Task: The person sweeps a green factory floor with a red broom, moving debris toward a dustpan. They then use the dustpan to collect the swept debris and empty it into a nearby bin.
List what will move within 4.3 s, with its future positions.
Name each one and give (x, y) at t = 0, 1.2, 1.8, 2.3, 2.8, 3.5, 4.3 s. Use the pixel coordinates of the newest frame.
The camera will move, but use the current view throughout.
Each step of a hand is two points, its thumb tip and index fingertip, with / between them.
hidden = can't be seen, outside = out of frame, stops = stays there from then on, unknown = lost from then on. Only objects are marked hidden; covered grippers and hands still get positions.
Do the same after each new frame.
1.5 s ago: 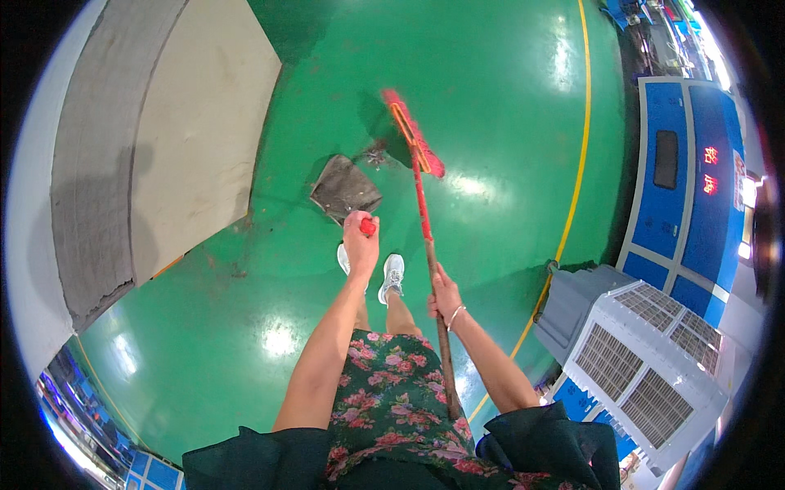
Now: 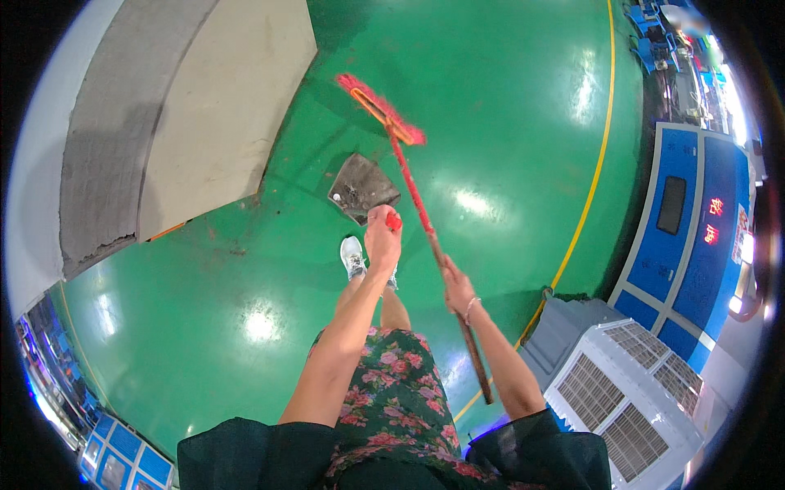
red broom: (406, 171) (370, 216) (357, 244) (349, 262) (382, 227) (373, 251) (354, 283)
long-handled gray dustpan: (363, 190) (346, 218) (328, 240) (314, 252) (299, 263) (290, 275) (290, 288)
left hand: (397, 218)/(393, 213) (365, 240)/(360, 239) (345, 264)/(340, 263) (325, 271)/(321, 270) (312, 291)/(307, 289) (297, 304)/(294, 302) (286, 317)/(283, 314)
right hand: (445, 276)/(446, 263) (463, 327)/(461, 309) (460, 339)/(456, 323) (439, 333)/(436, 319) (418, 320)/(423, 306) (389, 347)/(395, 334) (362, 370)/(368, 356)

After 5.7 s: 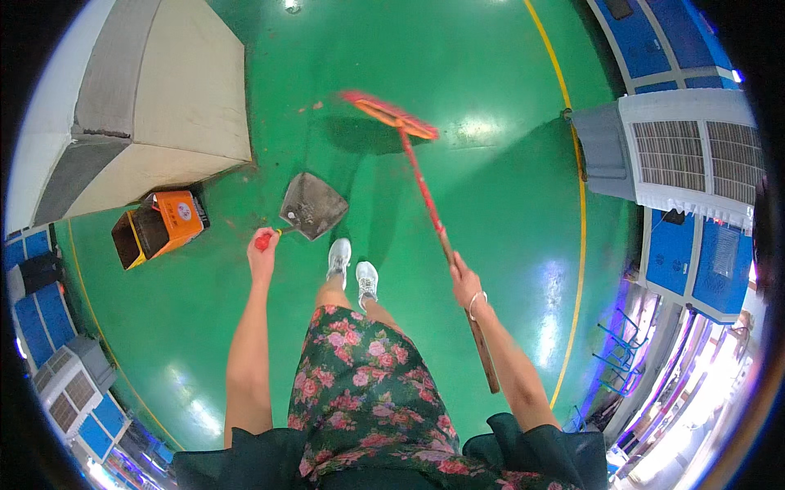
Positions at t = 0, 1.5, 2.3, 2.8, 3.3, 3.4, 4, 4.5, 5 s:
red broom: (417, 171) (308, 232) (437, 174) (519, 164) (368, 242) (364, 245) (391, 210) (381, 235) (288, 277)
long-handled gray dustpan: (312, 206) (276, 227) (338, 209) (358, 197) (355, 204) (355, 203) (328, 215) (295, 238) (269, 260)
left hand: (276, 236)/(273, 235) (268, 265)/(265, 262) (291, 256)/(288, 251) (300, 252)/(300, 247) (303, 248)/(302, 244) (304, 248)/(303, 244) (306, 256)/(304, 251) (290, 275)/(287, 271) (278, 296)/(275, 293)
right hand: (451, 270)/(455, 255) (373, 348)/(378, 332) (456, 304)/(462, 291) (509, 204)/(518, 200) (418, 354)/(420, 334) (425, 358)/(426, 339) (413, 307)/(420, 291) (394, 348)/(403, 334) (339, 388)/(343, 373)

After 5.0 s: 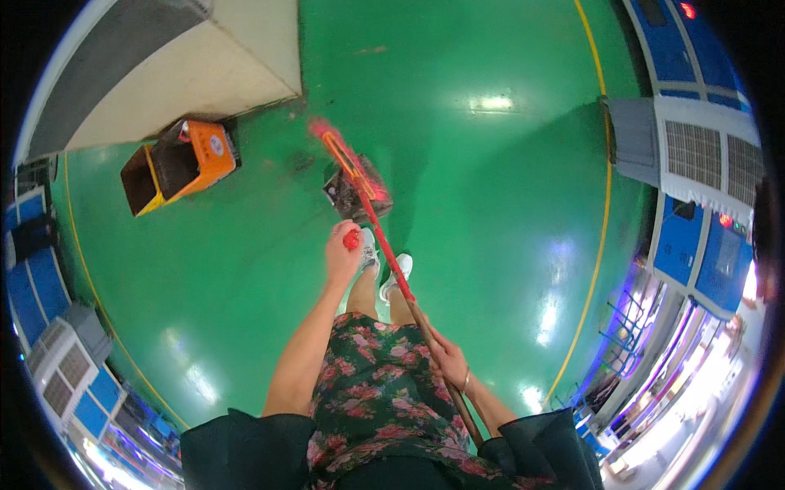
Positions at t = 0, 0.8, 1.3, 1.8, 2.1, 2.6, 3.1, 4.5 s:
red broom: (372, 214) (338, 229) (319, 206) (286, 204) (245, 165) (283, 222) (271, 201) (315, 251)
long-handled gray dustpan: (353, 192) (301, 229) (289, 236) (282, 247) (277, 250) (271, 248) (268, 247) (281, 264)
left hand: (361, 236)/(357, 232) (305, 268)/(302, 266) (298, 277)/(295, 277) (293, 292)/(290, 292) (290, 299)/(288, 299) (291, 291)/(289, 291) (288, 295)/(284, 296) (283, 292)/(279, 290)
right hand: (433, 342)/(431, 327) (417, 311)/(416, 294) (409, 278)/(406, 257) (417, 245)/(402, 222) (347, 142)/(333, 130) (385, 230)/(379, 216) (371, 246)/(363, 226) (419, 326)/(418, 309)

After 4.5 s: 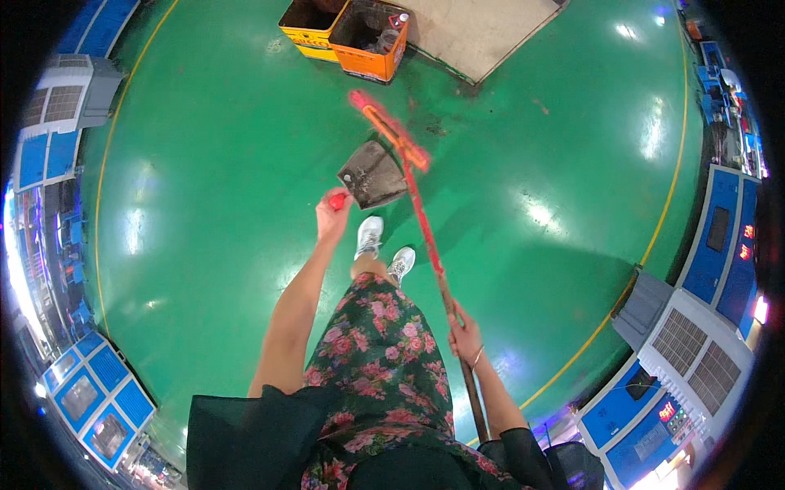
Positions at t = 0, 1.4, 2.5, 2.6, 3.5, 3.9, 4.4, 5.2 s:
red broom: (412, 190) (333, 200) (456, 196) (478, 211) (504, 230) (496, 228) (493, 222) (502, 221)
long-handled gray dustpan: (372, 175) (318, 180) (308, 152) (305, 128) outside outside outside (386, 1)
left hand: (349, 198)/(347, 194) (322, 211)/(318, 208) (282, 171)/(279, 169) (261, 149)/(260, 149) (438, 73)/(443, 69) (469, 125)/(466, 118) (438, 137)/(437, 135) (427, 162)/(426, 160)
right hand: (450, 315)/(453, 301) (400, 308)/(404, 291) (463, 297)/(472, 284) (472, 289)/(479, 280) (481, 293)/(486, 287) (474, 288)/(480, 283) (465, 285)/(472, 283) (475, 284)/(480, 281)

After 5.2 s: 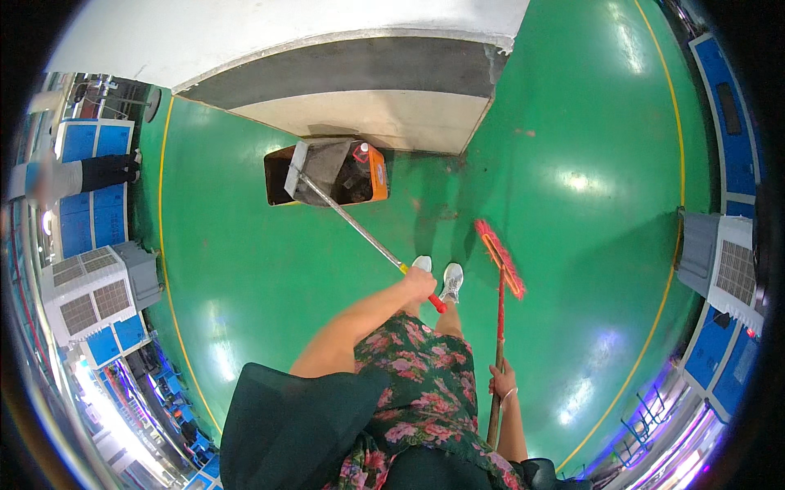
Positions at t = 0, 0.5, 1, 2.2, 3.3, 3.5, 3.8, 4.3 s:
red broom: (502, 304) (492, 303) (504, 312) (494, 321) (519, 320) (525, 324) (533, 321) (530, 299)
long-handled gray dustpan: (316, 171) (298, 169) (327, 167) (333, 184) (319, 221) (341, 233) (393, 243) (421, 245)
left hand: (422, 293)/(421, 290) (414, 291)/(413, 286) (403, 295)/(401, 289) (388, 289)/(380, 276) (312, 183)/(300, 187) (255, 186)/(250, 197) (289, 236)/(295, 253) (400, 216)/(387, 224)
right hand: (490, 367)/(499, 358) (485, 364)/(493, 354) (483, 364)/(494, 355) (462, 348)/(468, 348) (505, 336)/(504, 350) (514, 337)/(512, 349) (524, 343)/(525, 357) (530, 341)/(528, 351)

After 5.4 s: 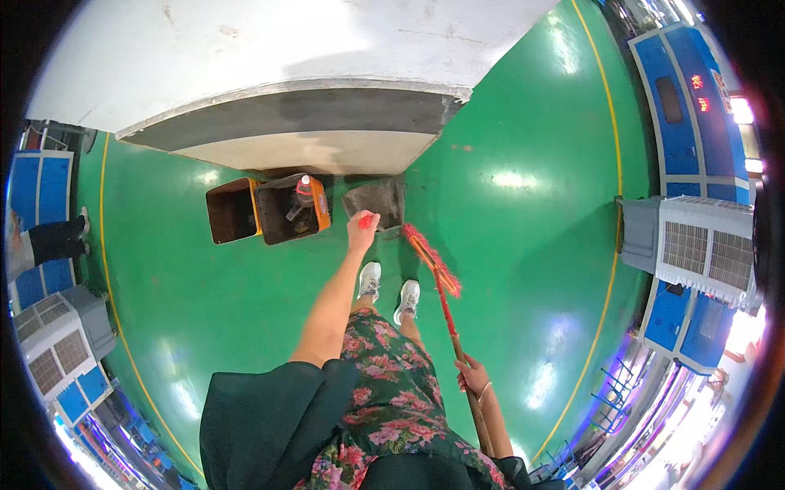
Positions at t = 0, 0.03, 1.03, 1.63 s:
red broom: (442, 296) (442, 296) (380, 253) (332, 214)
long-handled gray dustpan: (373, 203) (371, 201) (351, 195) (351, 195)
left hand: (378, 215)/(374, 220) (376, 215)/(373, 219) (343, 229)/(338, 218) (329, 168)/(321, 169)
right hand: (456, 363)/(463, 354) (455, 363)/(462, 354) (391, 290)/(398, 295) (404, 246)/(396, 240)

